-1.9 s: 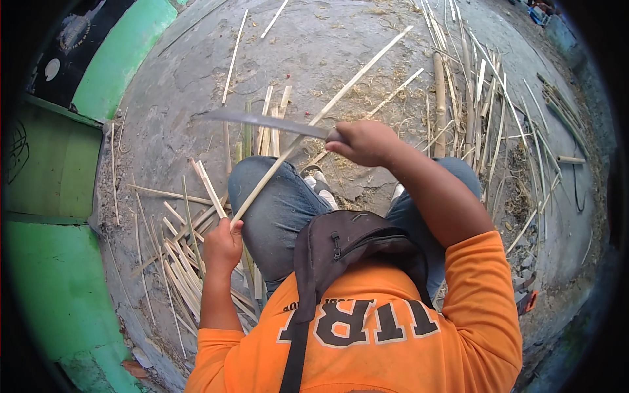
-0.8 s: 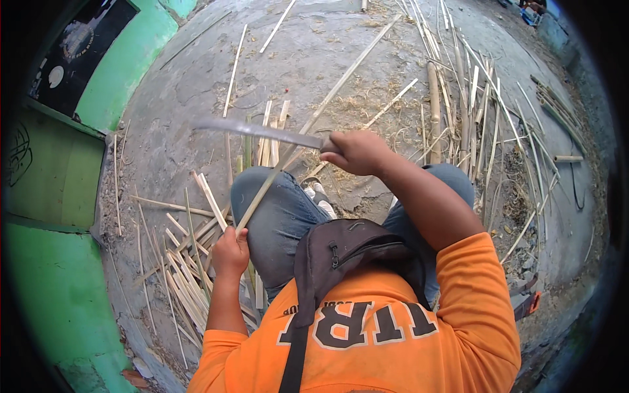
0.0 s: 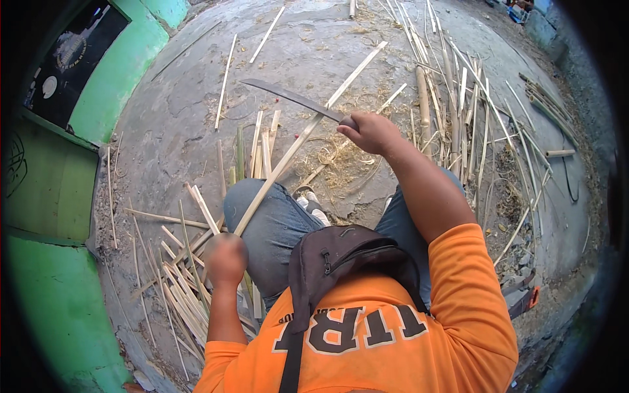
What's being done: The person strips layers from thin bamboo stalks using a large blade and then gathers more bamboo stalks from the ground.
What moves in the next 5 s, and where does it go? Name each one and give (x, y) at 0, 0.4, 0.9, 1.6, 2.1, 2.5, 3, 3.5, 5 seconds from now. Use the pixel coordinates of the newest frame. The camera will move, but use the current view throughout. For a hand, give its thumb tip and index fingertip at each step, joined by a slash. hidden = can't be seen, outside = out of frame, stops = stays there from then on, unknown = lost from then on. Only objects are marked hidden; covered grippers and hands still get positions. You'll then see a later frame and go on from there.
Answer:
machete with brown handle: (305, 102) (277, 130) (266, 152) (274, 131) (279, 105) (277, 150) (278, 161) (271, 155) (273, 133)
thin pale bamboo strip: (306, 134) (302, 117) (303, 112) (289, 114) (263, 157) (267, 164) (274, 159) (271, 154) (277, 155)
left hand: (241, 239)/(231, 248) (241, 240)/(233, 247) (240, 240)/(233, 247) (222, 257)/(219, 266) (218, 286)/(216, 294) (220, 287)/(198, 280) (222, 260)/(208, 270) (224, 272)/(229, 282) (225, 268)/(229, 280)
right hand: (340, 127)/(353, 126) (327, 140)/(341, 131) (321, 156)/(335, 142) (330, 139)/(344, 130) (329, 129)/(342, 131) (322, 160)/(338, 151) (318, 168)/(334, 157) (318, 166)/(333, 158) (316, 158)/(330, 148)

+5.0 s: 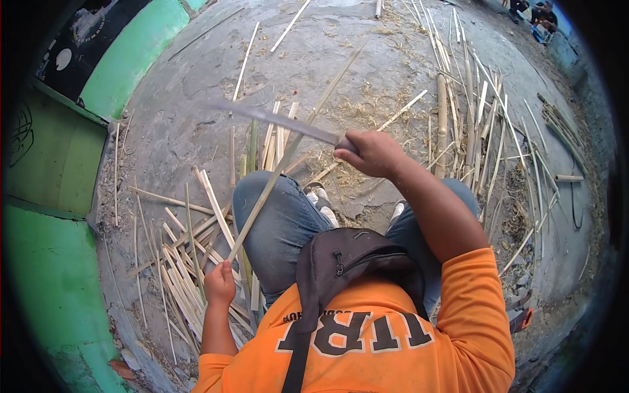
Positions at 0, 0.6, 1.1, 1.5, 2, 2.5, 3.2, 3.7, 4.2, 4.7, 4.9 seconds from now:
machete with brown handle: (293, 125) (280, 149) (304, 114) (329, 84) (326, 98) (282, 162) (285, 160) (413, 60) (410, 39) (467, 209) (444, 263)
thin pale bamboo strip: (293, 147) (296, 148) (296, 150) (289, 152) (283, 155) (282, 153) (280, 160) (220, 176) (218, 223) hidden hidden
left hand: (228, 258)/(230, 270) (228, 255)/(229, 267) (225, 254)/(226, 266) (225, 258)/(228, 267) (216, 260)/(219, 271) (209, 261)/(211, 274) (209, 262)/(204, 273) (181, 268)/(171, 271) (237, 291)/(241, 298) (251, 263)/(253, 270) (246, 243)/(247, 244)
right hand: (335, 156)/(350, 147) (332, 166)/(348, 154) (346, 146)/(362, 139) (365, 117)/(381, 116) (359, 127)/(372, 123) (340, 159)/(353, 146) (338, 164)/(352, 152) (422, 83)/(420, 106) (431, 75)/(427, 98) (451, 243)/(454, 247) (428, 293)/(433, 294)

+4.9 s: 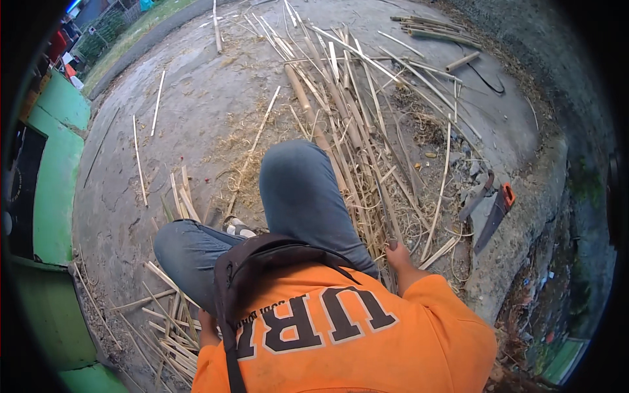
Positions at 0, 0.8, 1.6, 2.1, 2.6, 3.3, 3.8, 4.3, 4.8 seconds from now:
machete with brown handle: (383, 211) (365, 176) (383, 145) (363, 126) (355, 113) (361, 113) (350, 116) (331, 127) (338, 121)
left hand: (211, 298)/(214, 299) (206, 313)/(206, 314) (205, 332)/(205, 334) (194, 320)/(193, 323) (186, 320)/(183, 323) (180, 327)/(176, 328) (186, 323)/(182, 324) (187, 321)/(183, 322) (190, 328)/(186, 328)
right hand: (387, 245)/(394, 244) (366, 198)/(372, 199) (378, 162)/(385, 163) (362, 145)/(374, 146) (355, 128)/(365, 129) (365, 131)/(369, 129) (358, 135)/(365, 134) (356, 142)/(357, 134) (363, 135)/(365, 135)

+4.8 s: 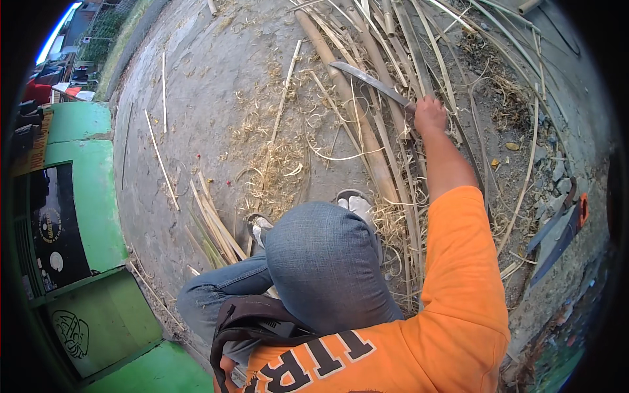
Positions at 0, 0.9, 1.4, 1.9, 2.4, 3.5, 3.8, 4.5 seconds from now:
machete with brown handle: (381, 86) (432, 85) (375, 63) (471, 94) (454, 122) (424, 103) (432, 93) (432, 90)
long weathered bamboo slat: (415, 54) (423, 68) (370, 75) (396, 61) (386, 78) stops
wide split bamboo piece: (420, 62) (420, 62) (420, 62) (420, 62) (420, 62) (420, 62) (420, 62) (408, 58)
left hand: (234, 345)/(231, 341) (236, 340)/(234, 336) (238, 331)/(236, 326) (230, 312)/(229, 307) (250, 326)/(249, 321) (250, 338)/(249, 333) (249, 347)/(249, 342) (247, 343)/(245, 340)
right hand: (419, 107)/(421, 105) (436, 121)/(438, 112) (421, 136)/(423, 128) (460, 153)/(460, 142) (454, 169)/(456, 160) (431, 137)/(437, 129) (430, 123)/(439, 123) (412, 110)/(421, 115)

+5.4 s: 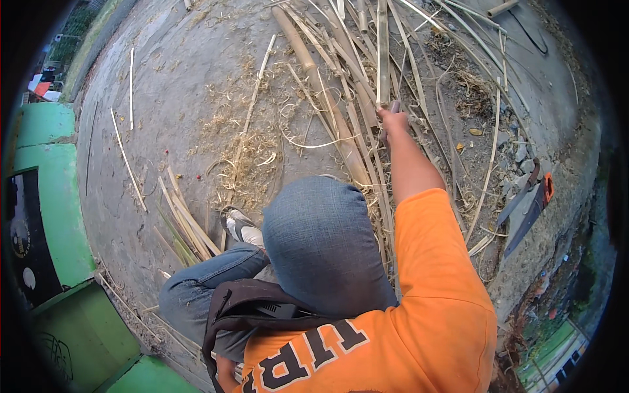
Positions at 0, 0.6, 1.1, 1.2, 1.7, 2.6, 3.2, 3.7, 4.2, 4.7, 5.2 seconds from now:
machete with brown handle: (400, 86) (404, 81) (421, 67) (428, 62) (489, 63) (72, 146) (96, 202) (141, 245) (130, 208) (135, 205) (134, 204)
wide split bamboo piece: (382, 54) (378, 52) (394, 65) (393, 67) (400, 88) (155, 290) (147, 323) (150, 305) stops
right hand: (377, 108)/(390, 115) (382, 102)/(389, 106) (401, 109)/(408, 107) (418, 109)/(424, 107) (489, 140)/(488, 125) (250, 323)/(235, 241) (153, 239)/(153, 213) (183, 229)/(180, 220) (182, 205)/(184, 198) (185, 198)/(186, 193) (187, 199)/(186, 192)

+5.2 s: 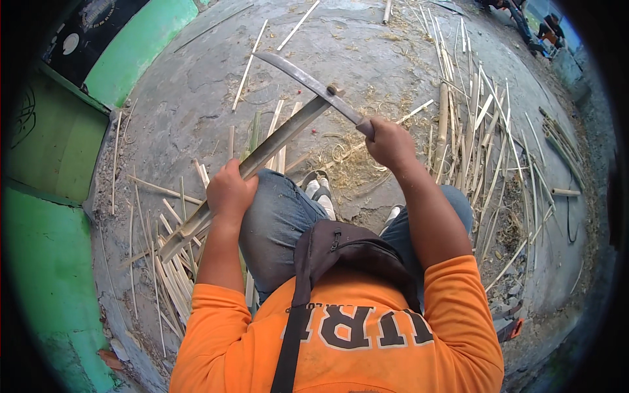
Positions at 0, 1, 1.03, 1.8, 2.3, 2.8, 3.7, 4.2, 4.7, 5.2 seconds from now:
machete with brown handle: (322, 91) (306, 102) (294, 113) (328, 82) (324, 80) (321, 85) (465, 87) (455, 86) (458, 87) (443, 77)
wide split bamboo piece: (251, 165) (253, 160) (253, 161) (257, 160) (256, 161) (252, 158) (353, 123) (334, 134) (342, 128) (318, 111)
left hand: (253, 172)/(240, 165) (253, 170)/(243, 165) (253, 171)/(243, 165) (256, 168)/(245, 165) (255, 167)/(245, 163) (257, 163)/(246, 161) (326, 151)/(302, 112) (245, 207)/(226, 177) (238, 202)/(230, 182) (245, 197)/(232, 194)
right hand: (370, 133)/(372, 130) (357, 136)/(361, 134) (352, 139)/(356, 137) (371, 125)/(373, 123) (368, 128)/(367, 125) (362, 130)/(366, 127) (413, 91)/(422, 101) (405, 90)/(417, 96) (409, 86)/(420, 89) (409, 85)/(409, 98)

